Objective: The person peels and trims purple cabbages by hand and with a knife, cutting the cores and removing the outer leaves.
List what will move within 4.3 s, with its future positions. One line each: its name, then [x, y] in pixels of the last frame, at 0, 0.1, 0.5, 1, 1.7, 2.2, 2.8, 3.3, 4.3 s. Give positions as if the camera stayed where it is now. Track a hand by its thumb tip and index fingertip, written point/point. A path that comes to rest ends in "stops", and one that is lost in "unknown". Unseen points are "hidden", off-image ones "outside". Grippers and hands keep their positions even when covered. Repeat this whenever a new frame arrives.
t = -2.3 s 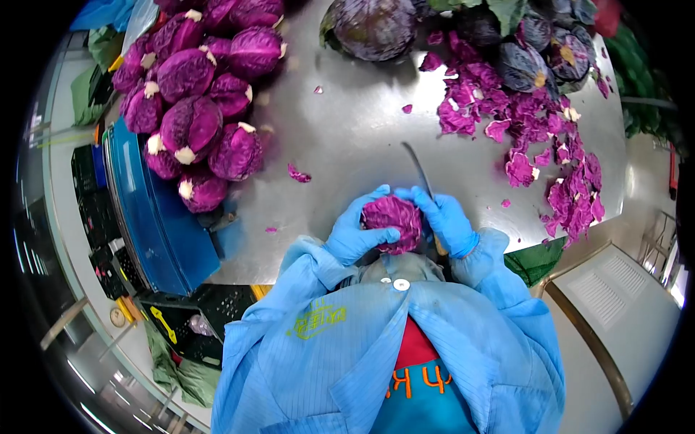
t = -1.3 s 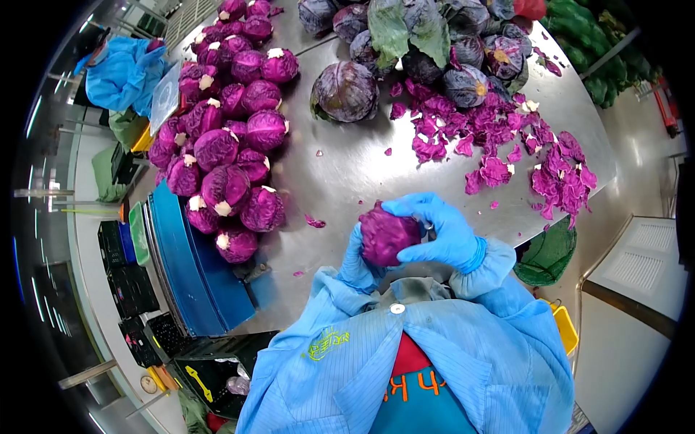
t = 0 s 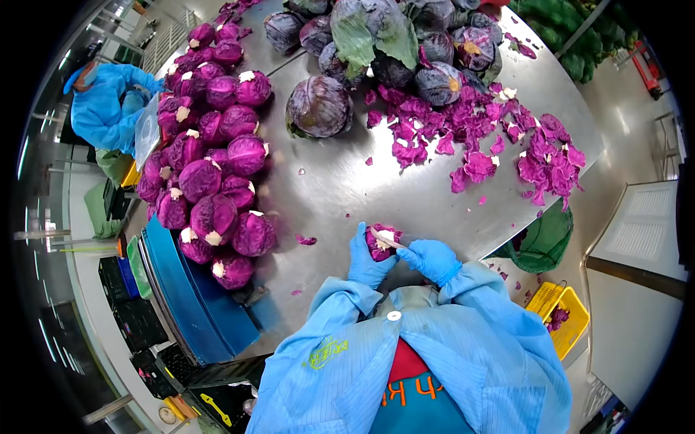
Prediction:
small peeled purple cabbage: [381, 242] [381, 241] [383, 239] [382, 240] [363, 251] [361, 238] [338, 247] [352, 247] [372, 256]
knife: [391, 242] [390, 240] [378, 228] hidden hidden [395, 225] [388, 226] [381, 227] [373, 227]
left hand: [398, 255]/[361, 226] [397, 253]/[363, 225] [394, 249]/[371, 227] [399, 256]/[363, 228] [365, 269]/[355, 222] [356, 238]/[355, 217] [298, 252]/[348, 215] [327, 257]/[359, 227] [382, 287]/[370, 236]
right hand: [400, 253]/[413, 261] [397, 249]/[411, 254] [389, 233]/[408, 247] [389, 229]/[396, 220] [446, 179]/[450, 149] [397, 238]/[389, 227] [409, 203]/[405, 188] [377, 243]/[367, 219] [385, 248]/[370, 231]

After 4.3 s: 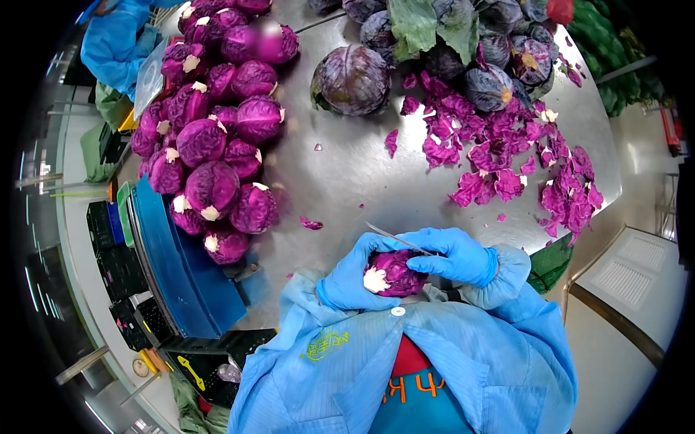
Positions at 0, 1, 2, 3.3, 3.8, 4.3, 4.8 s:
small peeled purple cabbage: [394, 273] [397, 272] [403, 283] [410, 265] [500, 278] hidden hidden
knife: [402, 242] hidden hidden [457, 226] [515, 287] [579, 248] [616, 217]
left hand: [399, 307]/[395, 249] [400, 299]/[399, 252] [406, 293]/[405, 266] [387, 235]/[421, 243] [437, 267]/[440, 265] [437, 250]/[444, 252] [466, 165]/[448, 121]
right hand: [411, 269]/[397, 245] [460, 229]/[456, 208] [423, 311]/[418, 303] [438, 252]/[431, 219] [517, 286]/[502, 285] [553, 354]/[554, 349] [605, 218]/[615, 210]

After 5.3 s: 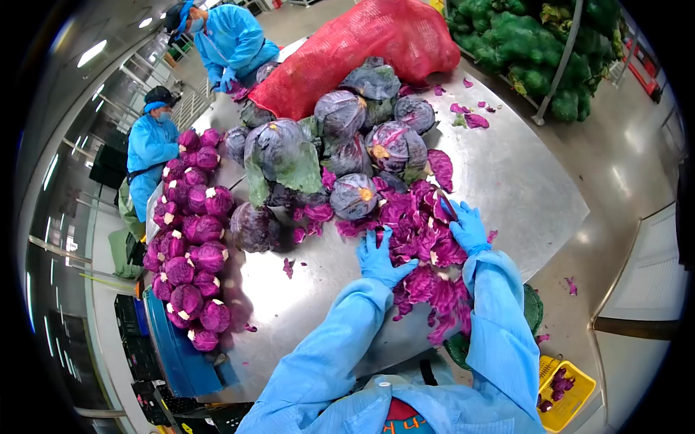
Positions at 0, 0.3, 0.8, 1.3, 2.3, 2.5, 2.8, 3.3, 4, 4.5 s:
knife: [448, 207] [490, 259] [524, 208] [426, 79] [381, 192] [365, 280] [430, 315] hidden hidden [418, 317]
purple cabbage with orange stem: [394, 149] [394, 149] [394, 149] [402, 149] [318, 277] [302, 267] [305, 266] [266, 274] [280, 287] [266, 304]
small dark purple cabbage: [414, 114] [414, 114] [414, 114] [412, 111] [350, 220] stops
pile of purple leaf scraps: [424, 250] [469, 292] hidden hidden hidden hidden hidden hidden hidden hidden
dark outer cabbage leaves: hidden hidden hidden hidden hidden hidden hidden hidden [323, 276] [415, 333]
left hand: [414, 264]/[388, 228] [484, 316]/[463, 279] [365, 236]/[367, 223] [412, 152]/[400, 111] [321, 291]/[287, 249] [302, 280]/[262, 244] [308, 309]/[283, 297] [267, 279]/[261, 270] [283, 283]/[260, 270] [263, 298]/[258, 291]
right hand: [451, 226]/[448, 202] [495, 276]/[484, 254] [514, 234]/[527, 210] [418, 91]/[416, 84] [365, 203]/[372, 192] [358, 257]/[365, 243] [418, 302]/[420, 292] [382, 331]/[395, 311] [343, 280]/[335, 265] [411, 322]/[411, 295]

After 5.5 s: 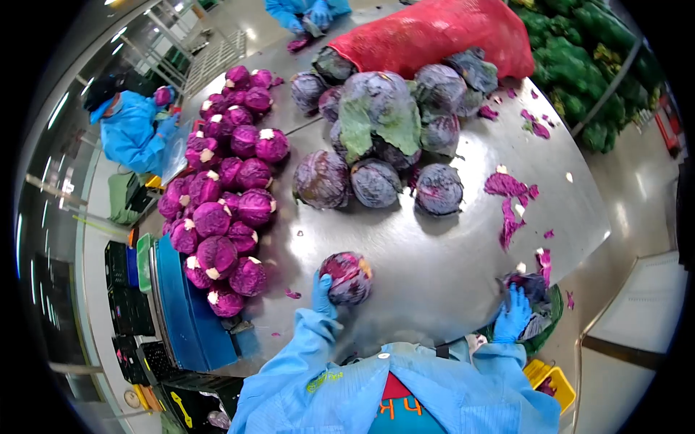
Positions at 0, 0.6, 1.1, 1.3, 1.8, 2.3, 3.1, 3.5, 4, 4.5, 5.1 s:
knife: hidden [442, 254] [429, 299] [419, 286] [429, 285] [425, 286] [417, 289] [420, 280] [417, 266] [436, 267] [434, 252]
purple cabbage with orange stem: [345, 279] [423, 285] [406, 279] [412, 277] [416, 269] [384, 283] [399, 280] [411, 278] [413, 277] [386, 290] [376, 284]
white core slice: hidden hidden hidden hidden hidden hidden hidden hidden [422, 265] [427, 235] [427, 235]
left hand: [327, 276]/[327, 264] [434, 313]/[434, 266] [414, 302]/[393, 251] [419, 301]/[401, 249] [424, 294]/[406, 244] [390, 311]/[361, 261] [407, 306]/[383, 252] [419, 301]/[395, 252] [423, 299]/[395, 251] [395, 321]/[362, 270] [384, 311]/[352, 267]
right hand: [504, 308]/[513, 286] [437, 273]/[444, 262] [431, 308]/[434, 299] [425, 306]/[430, 301] [429, 287]/[436, 286] [434, 248]/[448, 224] [421, 297]/[425, 289] [427, 300]/[431, 298] [428, 282]/[430, 278] [427, 284]/[428, 286] [440, 266]/[438, 256]

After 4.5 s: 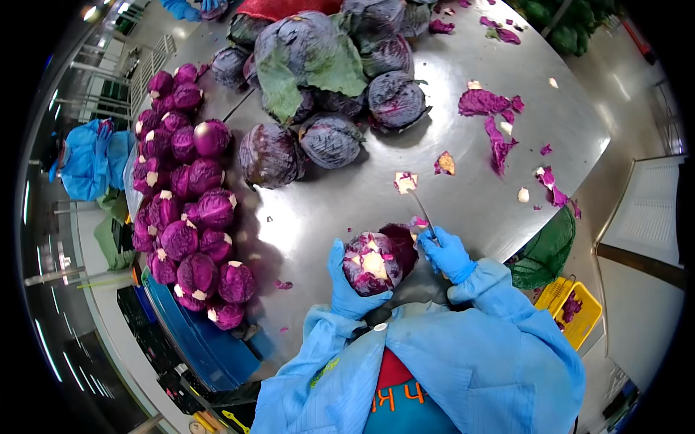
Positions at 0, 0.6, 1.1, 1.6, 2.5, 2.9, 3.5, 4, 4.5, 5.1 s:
knife: [426, 217] [419, 200] hidden hidden [425, 206] [422, 208] [416, 210] [409, 212] hidden hidden
purple cabbage with orange stem: [372, 264] [360, 259] [413, 240] [412, 235] [397, 245] [404, 246] [396, 244] [406, 234] [401, 238] [407, 227]
large dark purple leaf: [402, 245] [412, 238] [551, 242] hidden hidden hidden hidden hidden hidden hidden
left hand: [394, 293]/[339, 246] [378, 287]/[329, 245] [412, 274]/[393, 206] [434, 252]/[388, 211] [412, 269]/[368, 227] [418, 274]/[374, 224] [402, 273]/[372, 216] [418, 256]/[381, 211] [410, 262]/[373, 213] [429, 244]/[376, 202]
right hand: [420, 240]/[422, 240] [430, 214]/[425, 202] [461, 220]/[464, 200] [424, 236]/[425, 205] [418, 229]/[421, 218] [423, 233]/[425, 225] [427, 238]/[427, 220] [426, 246]/[428, 228] [459, 212]/[463, 190] [418, 213]/[415, 196]

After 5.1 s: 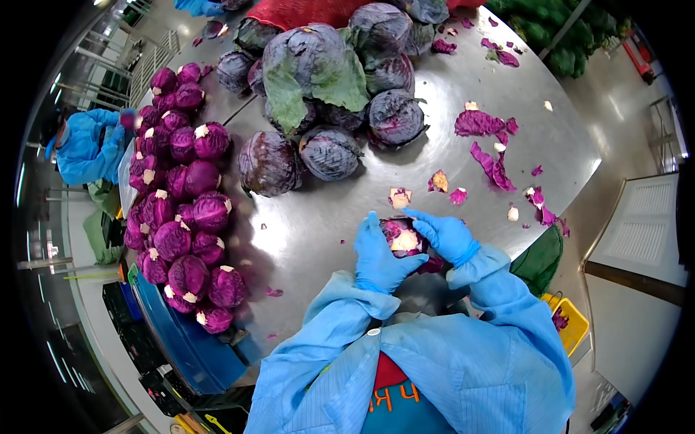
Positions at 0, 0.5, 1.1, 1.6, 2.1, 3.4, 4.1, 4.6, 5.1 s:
knife: hidden hidden [422, 221] [430, 195] [470, 188] hidden [422, 243] [421, 251] [424, 239]
purple cabbage with orange stem: [401, 241] [397, 254] [378, 252] [357, 235] hidden [390, 254] [393, 254] [406, 258] [409, 258]
curled purple leaf: hidden [430, 215] [506, 237] [506, 237] [506, 237] hidden hidden hidden hidden
left hand: [421, 258]/[372, 216] [411, 280]/[368, 232] [387, 267]/[358, 236] [364, 250]/[351, 228] [366, 244]/[347, 227] [415, 273]/[377, 240] [402, 290]/[371, 233] [415, 282]/[388, 229] [427, 272]/[387, 229]
right hand: [412, 228]/[410, 211] [449, 202]/[450, 195] [411, 233]/[404, 242] [423, 219]/[425, 209] [448, 197]/[454, 180] [466, 161]/[462, 143] [422, 256]/[426, 233] [423, 267]/[429, 237] [425, 248]/[425, 230]

